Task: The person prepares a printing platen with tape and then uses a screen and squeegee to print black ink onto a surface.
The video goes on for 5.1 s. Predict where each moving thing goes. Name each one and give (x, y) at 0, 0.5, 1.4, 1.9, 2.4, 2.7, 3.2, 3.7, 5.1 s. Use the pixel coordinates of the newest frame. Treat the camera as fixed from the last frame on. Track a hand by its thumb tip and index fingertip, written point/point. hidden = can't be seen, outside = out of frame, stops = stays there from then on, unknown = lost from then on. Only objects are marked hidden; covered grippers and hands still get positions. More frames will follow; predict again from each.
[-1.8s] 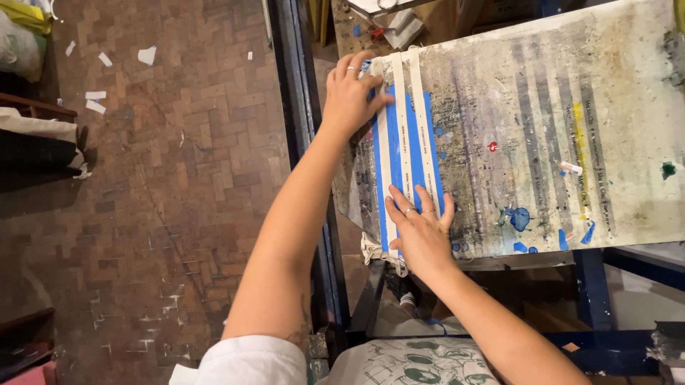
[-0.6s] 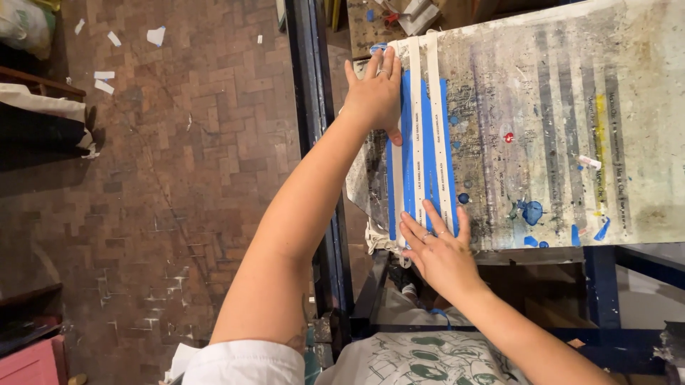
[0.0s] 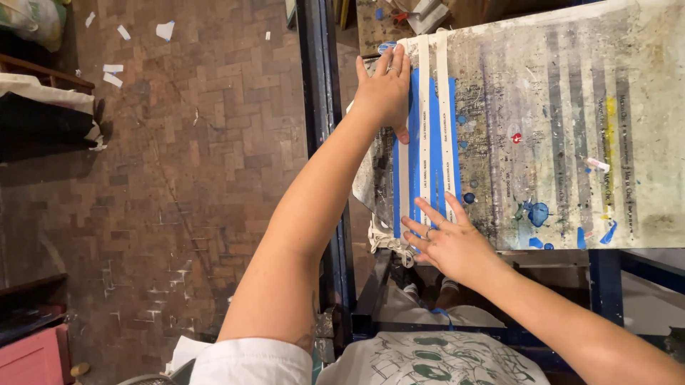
cream fabric ribbon: (404, 156) (401, 142) (406, 144) stops
left hand: (407, 146)/(408, 56) (396, 194)/(385, 192) (406, 243)/(406, 245) (416, 197)/(402, 171) (446, 151)/(408, 104) (441, 123)/(408, 76) (418, 201)/(412, 167) (422, 268)/(407, 233) (443, 264)/(462, 246)
right hand: (419, 258)/(404, 235) (422, 253)/(409, 230) (422, 257)/(409, 240) (423, 258)/(413, 241) (425, 255)/(405, 235) (427, 255)/(405, 234) (439, 282)/(431, 274) (435, 267)/(429, 257) (446, 183)/(437, 178)

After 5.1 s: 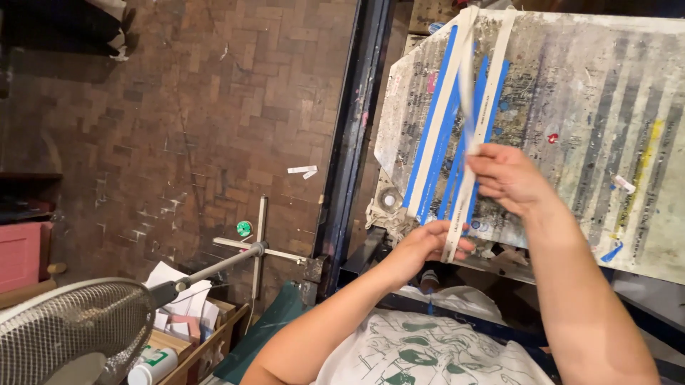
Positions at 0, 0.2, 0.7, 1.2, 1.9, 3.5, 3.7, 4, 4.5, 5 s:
cream fabric ribbon: (469, 123) (544, 124) (462, 130) (462, 128) (462, 130) (478, 116) (483, 113) (468, 121) (480, 130) (474, 107)
left hand: (444, 239)/(466, 228) (442, 256)/(465, 242) (422, 237)/(434, 231) (423, 236)/(430, 230) (425, 235)/(430, 231) outside unknown
right hand: (471, 161)/(463, 155) (554, 203)/(562, 194) (440, 220)/(448, 211) (436, 219)/(445, 210) (436, 217)/(444, 210) (435, 213)/(450, 198) (431, 216)/(449, 209) (432, 218)/(448, 209) (433, 218)/(464, 193) (435, 214)/(461, 178)

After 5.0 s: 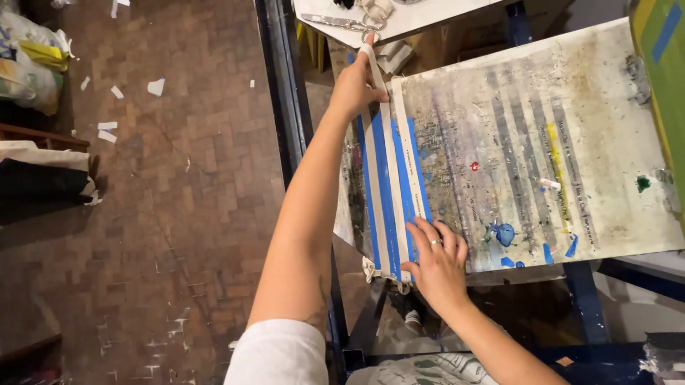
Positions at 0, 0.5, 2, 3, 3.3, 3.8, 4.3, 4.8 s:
cream fabric ribbon: (392, 166) (394, 168) (397, 191) (394, 180) stops
left hand: (384, 99)/(369, 32) (387, 99)/(370, 42) (398, 182)/(386, 109) (404, 301)/(404, 283) (406, 288)/(408, 288) (402, 289)/(400, 283) (423, 175)/(391, 145) (426, 150)/(387, 116)
right hand: (402, 265)/(408, 227) (404, 265)/(400, 223) (411, 298)/(401, 256) (423, 298)/(409, 263) (428, 300)/(409, 269) (432, 302)/(414, 271) (430, 299)/(406, 269) (423, 296)/(407, 267)

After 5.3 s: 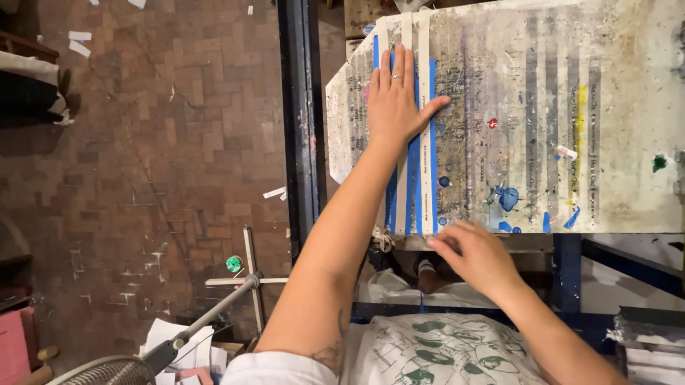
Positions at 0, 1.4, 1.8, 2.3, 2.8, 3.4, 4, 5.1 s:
cream fabric ribbon: (426, 139) (482, 150) (502, 143) (465, 146) (448, 141) (448, 143) (446, 136) (433, 127)
left hand: (449, 97)/(407, 48) (501, 373)/(531, 359) (529, 257)/(562, 254) (443, 264)/(468, 250) (425, 260)/(443, 250) (428, 262)/(444, 257) (438, 202)/(439, 194) (436, 64)/(424, 73)
right hand: (426, 251)/(430, 244) (529, 246)/(520, 245) (507, 296)/(502, 288) (459, 223)/(449, 217) (429, 229)/(437, 220) (430, 231)/(438, 221) (436, 225)/(444, 173) (427, 231)/(431, 203)

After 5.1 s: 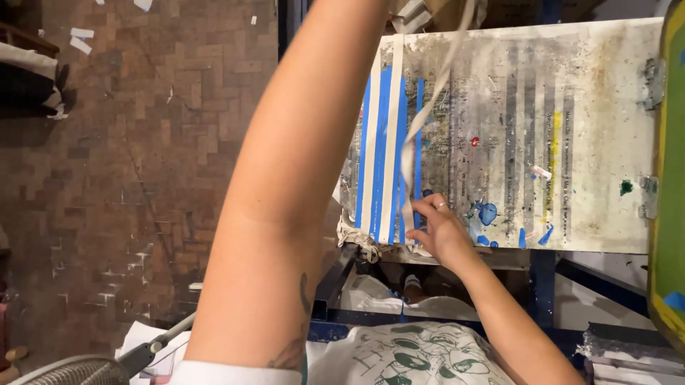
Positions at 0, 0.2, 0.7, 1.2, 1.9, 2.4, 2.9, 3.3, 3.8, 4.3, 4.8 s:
cream fabric ribbon: (412, 137) (412, 138) (420, 133) (446, 138) (455, 144) (417, 139) (414, 140) stops
left hand: (418, 79)/(407, 88) (406, 121)/(392, 122) (422, 200)/(409, 183) (436, 184)/(413, 168) (465, 166)/(470, 179) (432, 26)/outside (419, 49)/(424, 6) (413, 43)/(416, 0) (424, 45)/(411, 35) (416, 123)/(418, 47) (414, 124)/(406, 77)
right hand: (405, 238)/(410, 212) (405, 238)/(401, 191) (412, 235)/(439, 176) (400, 240)/(431, 188) (394, 240)/(424, 211) (406, 236)/(437, 182) (407, 236)/(434, 184) (410, 235)/(422, 187) (410, 237)/(416, 192) (413, 237)/(413, 196) (413, 237)/(406, 207)

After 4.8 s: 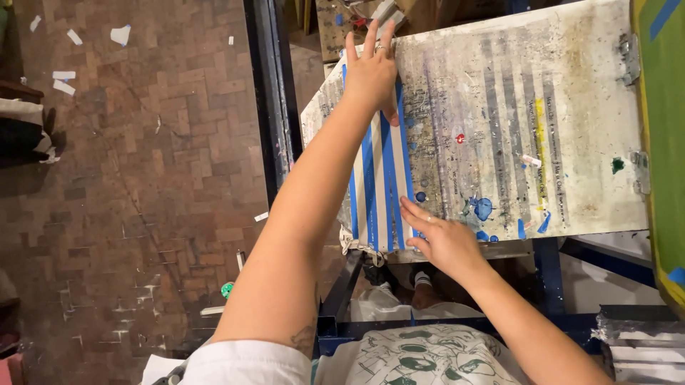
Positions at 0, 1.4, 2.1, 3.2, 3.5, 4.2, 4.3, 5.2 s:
cream fabric ribbon: (398, 150) (393, 163) hidden hidden hidden hidden hidden hidden
green mesh printing screen with metal frame: (664, 144) hidden (433, 180) stops
ink-stained squeegee: (644, 342) (644, 342) (644, 342) (652, 354) (556, 210) (371, 80) (370, 88) (392, 223)
left hand: (396, 127)/(382, 82) (320, 317)/(305, 295) (248, 369)/(250, 353) (387, 311)/(382, 276) (330, 264)/(316, 228) (358, 89)/(358, 80) (354, 98)/(355, 86) (373, 227)/(373, 222)

